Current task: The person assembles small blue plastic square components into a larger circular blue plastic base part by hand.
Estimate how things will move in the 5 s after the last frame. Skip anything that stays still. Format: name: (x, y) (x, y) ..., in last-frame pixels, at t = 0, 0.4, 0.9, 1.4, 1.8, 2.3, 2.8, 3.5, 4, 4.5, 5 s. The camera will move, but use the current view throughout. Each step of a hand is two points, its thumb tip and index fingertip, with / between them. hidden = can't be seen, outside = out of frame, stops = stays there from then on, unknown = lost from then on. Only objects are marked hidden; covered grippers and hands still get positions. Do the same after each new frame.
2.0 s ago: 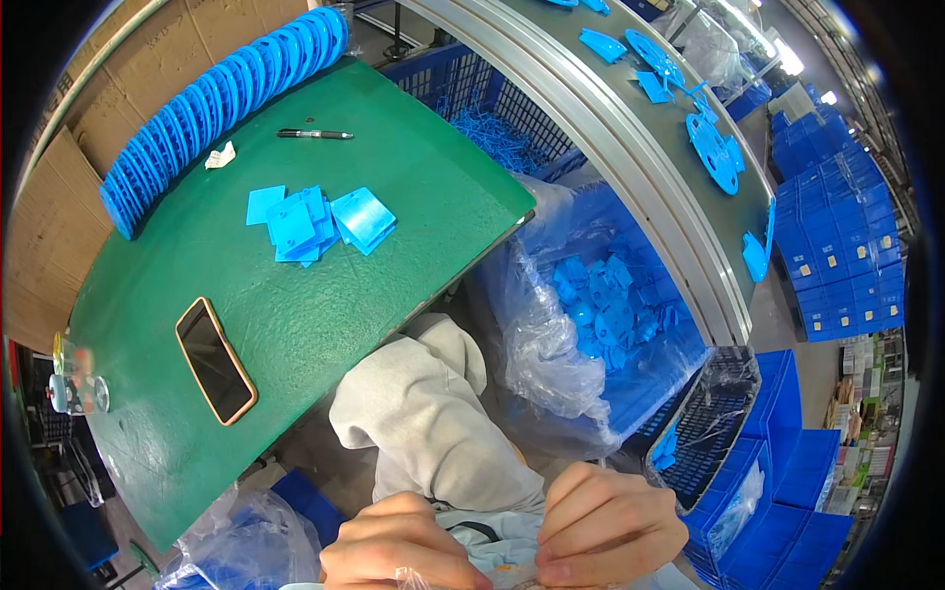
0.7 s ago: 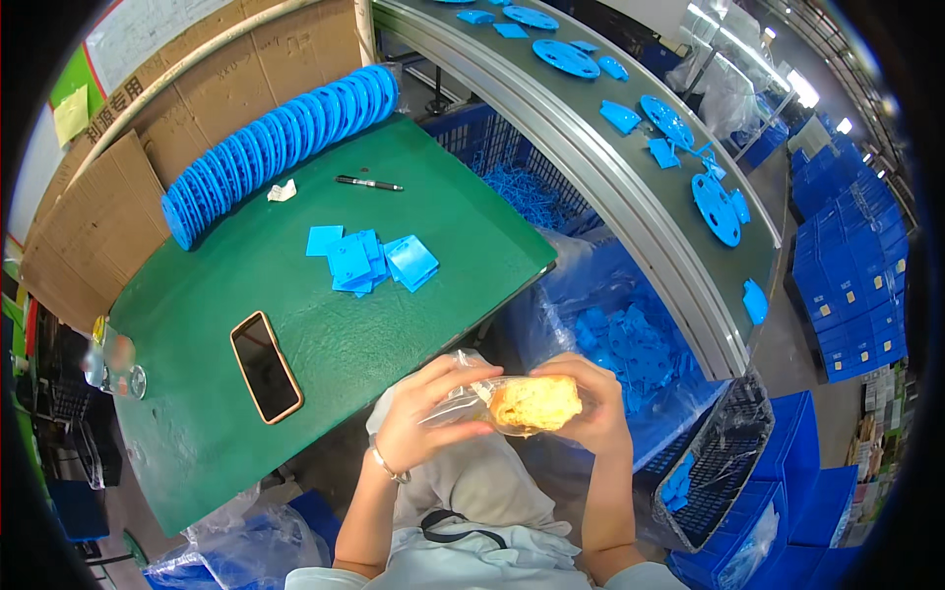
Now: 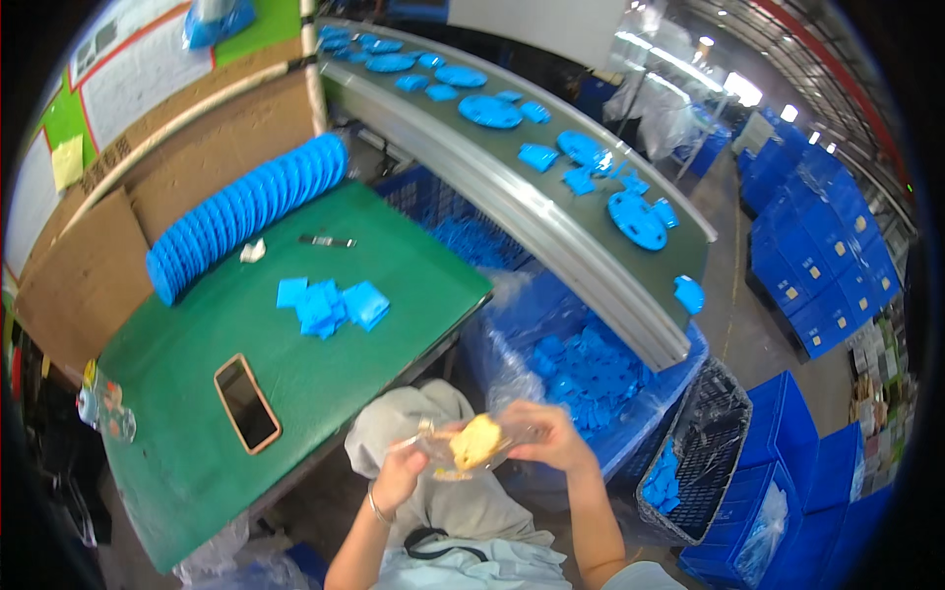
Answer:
yellow pastry in clear wrapper: (471, 442) (367, 482) hidden hidden hidden hidden hidden hidden hidden hidden hidden
branched blue plastic sprue: (614, 173) (614, 173) (614, 173) (614, 173) (614, 173) (614, 173) (633, 187) (473, 248) hidden hidden hidden
curved blue plastic piece: (537, 156) (537, 156) (537, 156) (537, 156) (537, 156) (537, 156) (537, 156) (537, 156) (537, 156) (546, 163) (511, 364)
flat blue square plate: (579, 180) (579, 180) (579, 180) (579, 180) (579, 180) (579, 180) (579, 180) (579, 180) (579, 180) (562, 176) (545, 374)
left hand: (427, 461)/(450, 429) (354, 482)/(357, 464) unknown
right hand: (502, 463)/(491, 419) (512, 458)/(500, 438) (602, 456)/(597, 454) (585, 460)/(584, 456) (566, 448)/(566, 452) (572, 452)/(575, 457) (600, 185)/(612, 198) (502, 297)/(513, 307) (549, 192)/(565, 180) (544, 184)/(559, 163) (537, 402)/(527, 354)

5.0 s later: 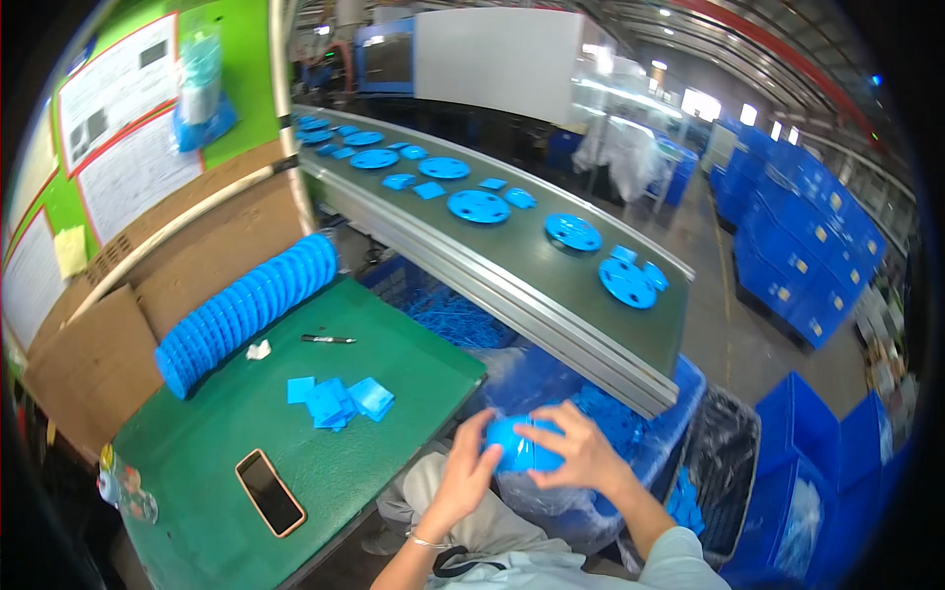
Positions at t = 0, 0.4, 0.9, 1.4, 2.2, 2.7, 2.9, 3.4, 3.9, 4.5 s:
curved blue plastic piece: (505, 442) (520, 492) (505, 531) (511, 546) (543, 521) (673, 500) (689, 481) hidden hidden hidden
flat blue square plate: (537, 445) (534, 498) (522, 537) (523, 551) (542, 516) (673, 496) (689, 478) hidden hidden hidden
curved blue plastic piece: (654, 276) (654, 276) (654, 276) (654, 276) (654, 276) (654, 276) (654, 276) (654, 276) (658, 244) (568, 484)
flat blue square plate: (623, 255) (623, 255) (623, 255) (623, 255) (623, 255) (623, 255) (623, 255) (623, 255) (653, 238) (574, 481)
left hand: (498, 450)/(486, 414) (509, 481)/(529, 486) (498, 522)/(520, 500) (495, 538)/(523, 518) (546, 527)/(546, 522) (591, 507)/(593, 499) (560, 494)/(564, 485) (544, 488)/(550, 475) (527, 493)/(534, 478) (542, 459)/(574, 467)
right hand: (535, 470)/(519, 431) (511, 519)/(518, 477) (511, 560)/(513, 523) (521, 575)/(518, 545) (553, 510)/(549, 503) (684, 492)/(684, 492) (699, 477)/(706, 469) (642, 283)/(650, 256) (649, 238)/(658, 239) (577, 479)/(560, 477)

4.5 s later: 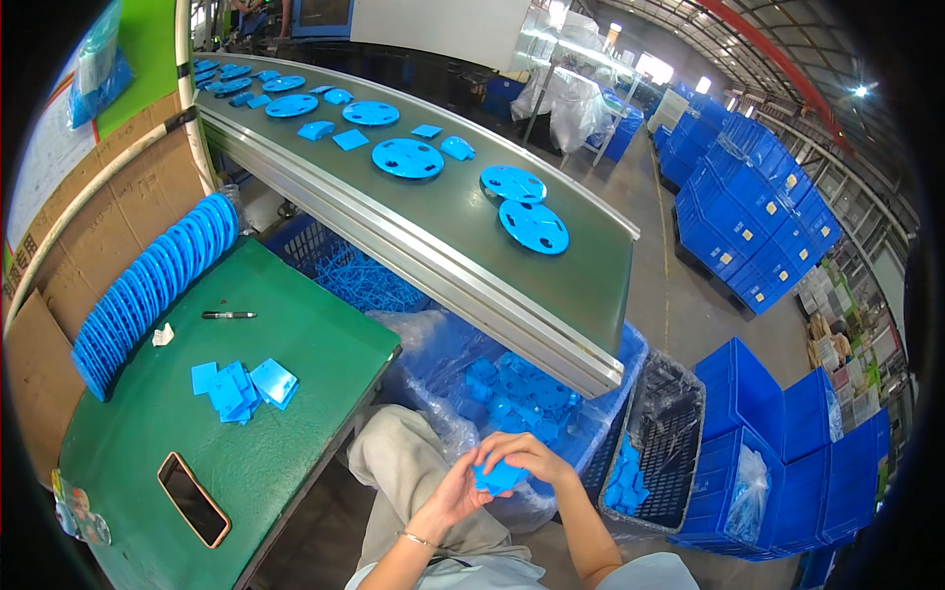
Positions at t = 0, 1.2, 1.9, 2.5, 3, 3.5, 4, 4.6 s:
curved blue plastic piece: (496, 479) (406, 438) (438, 483) (495, 490) (621, 472) hidden hidden hidden
flat blue square plate: (503, 473) (421, 443) (437, 477) (490, 487) (623, 467) hidden hidden hidden
blue disc with holes: (533, 226) (533, 226) (533, 226) (533, 226) (533, 226) (533, 226) (533, 226) (598, 467)
blue disc with holes: (512, 183) (512, 183) (512, 183) (512, 183) (512, 183) (512, 183) (524, 198) (541, 414)
left hand: (466, 445)/(503, 453) (392, 452)/(396, 413) (433, 478)/(421, 484) (493, 493)/(480, 491) (504, 512)/(508, 497) (444, 486)/(453, 479) (438, 479)/(446, 469) (517, 436)/(518, 410)
right hand: (507, 473)/(487, 468) (425, 474)/(424, 429) (440, 463)/(436, 460) (497, 480)/(487, 481) (633, 471)/(626, 475) (611, 256)/(620, 246) (552, 203)/(555, 205) (635, 370)/(597, 359)

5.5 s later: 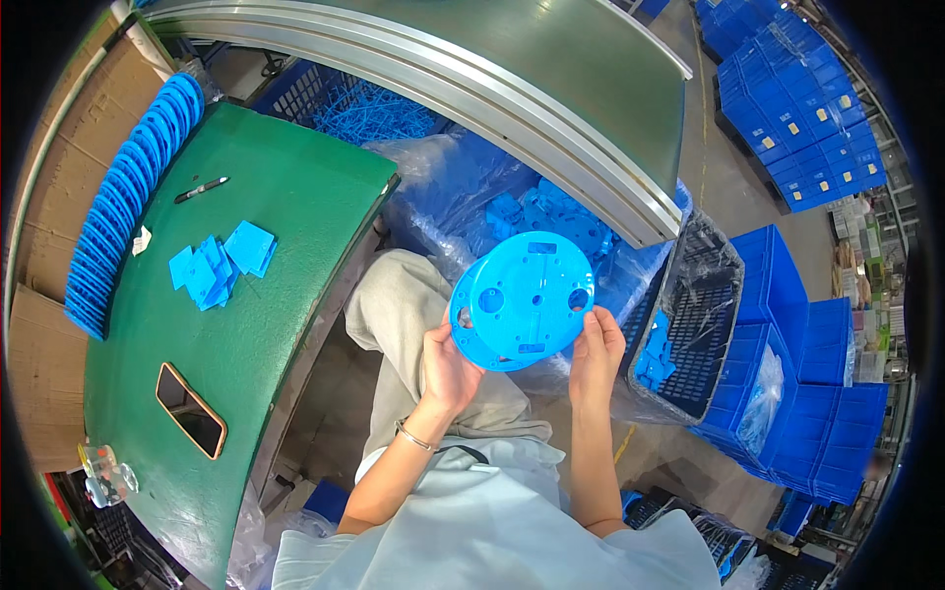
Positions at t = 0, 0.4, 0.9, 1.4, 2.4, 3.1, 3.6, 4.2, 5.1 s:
blue disc with holes: (532, 295) (521, 310) (538, 314) (354, 318) (86, 342) (82, 334) stops
blue disc with holes: (499, 316) (517, 318) (511, 311) (343, 320) (88, 331) (84, 323) stops
curved blue plastic piece: outside outside outside outside outside outside outside outside (699, 152)
flat blue square plate: outside outside outside outside outside outside outside outside (723, 86)
left hand: (444, 321)/(470, 295) (457, 324)/(472, 299) (477, 339)/(482, 299) (332, 339)/(317, 324) (90, 349)/(79, 351) unknown
right hand: (588, 314)/(581, 307) (580, 315)/(576, 311) (518, 338)/(557, 292) (360, 367)/(357, 305) (268, 353)/(262, 305) (319, 321)/(301, 282) outside outside (748, 121)/(708, 98)

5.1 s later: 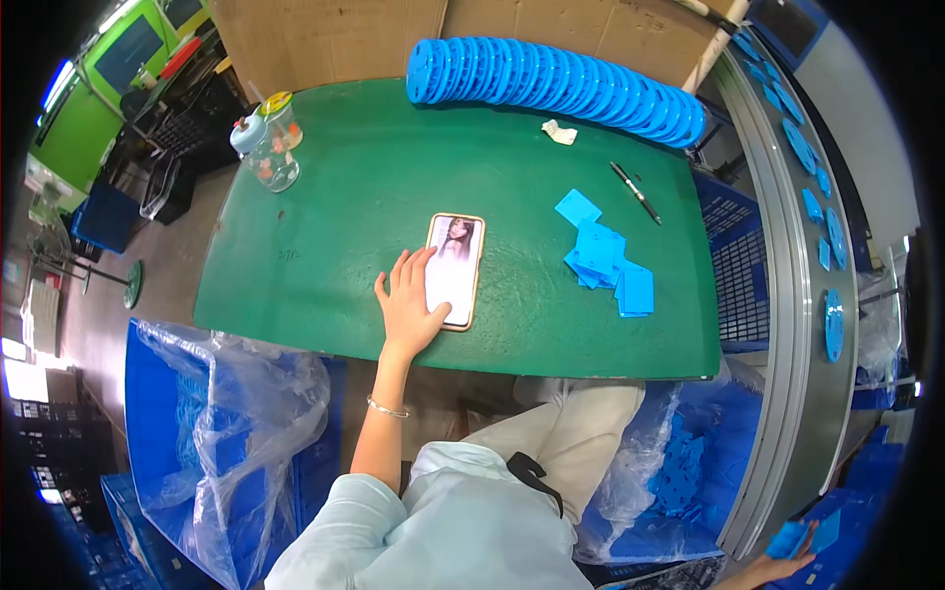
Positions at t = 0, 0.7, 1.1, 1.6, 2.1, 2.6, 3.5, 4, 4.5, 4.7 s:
curved blue plastic piece: (787, 541) (631, 479) (634, 443) (633, 424) (633, 426) (619, 418) (618, 478) (635, 521) hidden hidden
flat blue square plate: (825, 531) (629, 472) (629, 452) (648, 442) (649, 438) (630, 427) (632, 474) (649, 522) hidden hidden
left hand: (443, 303)/(426, 252) (608, 423)/(619, 449) (633, 438)/(644, 426) (631, 425)/(638, 403) (641, 439)/(650, 399) (623, 438)/(626, 405) (623, 479)/(618, 469) (640, 511)/(635, 504) (647, 411)/(653, 408) (661, 377)/(673, 363)
right hand: (811, 551)/(815, 523) (644, 496)/(632, 456) (643, 454)/(659, 444) (612, 453)/(655, 437) (614, 458)/(656, 430) (611, 452)/(645, 418) (643, 473)/(636, 465) (656, 531)/(653, 522) (652, 555)/(657, 553) (648, 481)/(651, 478)

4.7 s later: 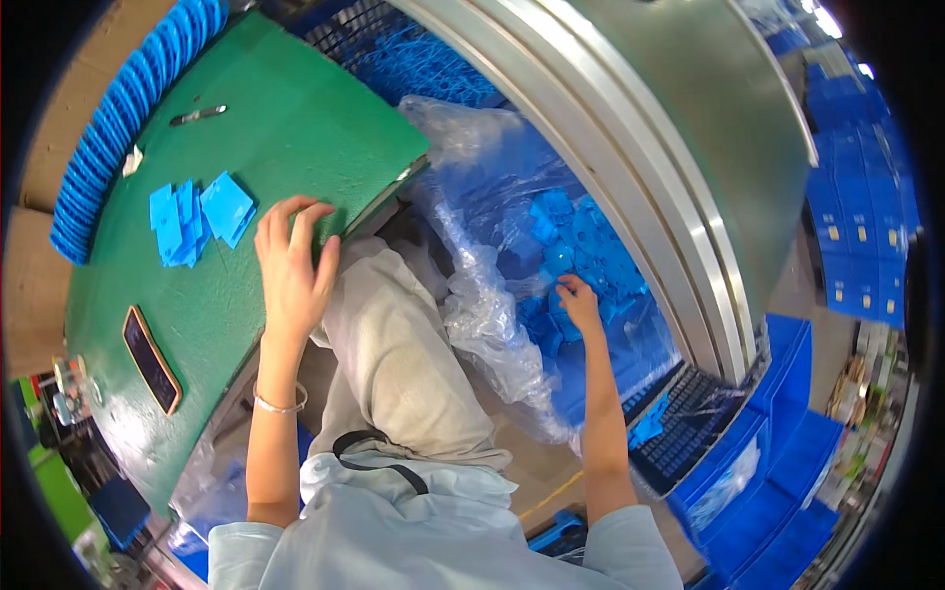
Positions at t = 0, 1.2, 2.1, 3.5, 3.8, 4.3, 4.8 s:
blue disc with holes: hidden (526, 255) (417, 428) (392, 399) (381, 398) (362, 407) (344, 507)
blue disc with holes: hidden hidden (404, 330) (390, 337) (362, 316) (344, 330) (305, 426)
curved blue plastic piece: hidden hidden (365, 305) (186, 223) (193, 232) stops
left hand: (336, 245)/(329, 217) (349, 262)/(335, 217) (338, 316)/(393, 276) (189, 264)/(167, 238) (191, 379)/(160, 367) (193, 400)/(162, 392) (244, 404)/(301, 354)
right hand: (567, 290)/(570, 282) (536, 258)/(543, 264) (440, 418)/(439, 399) (408, 393)/(418, 389) (411, 395)/(417, 395) (382, 407)/(392, 396) (359, 520)/(361, 487)

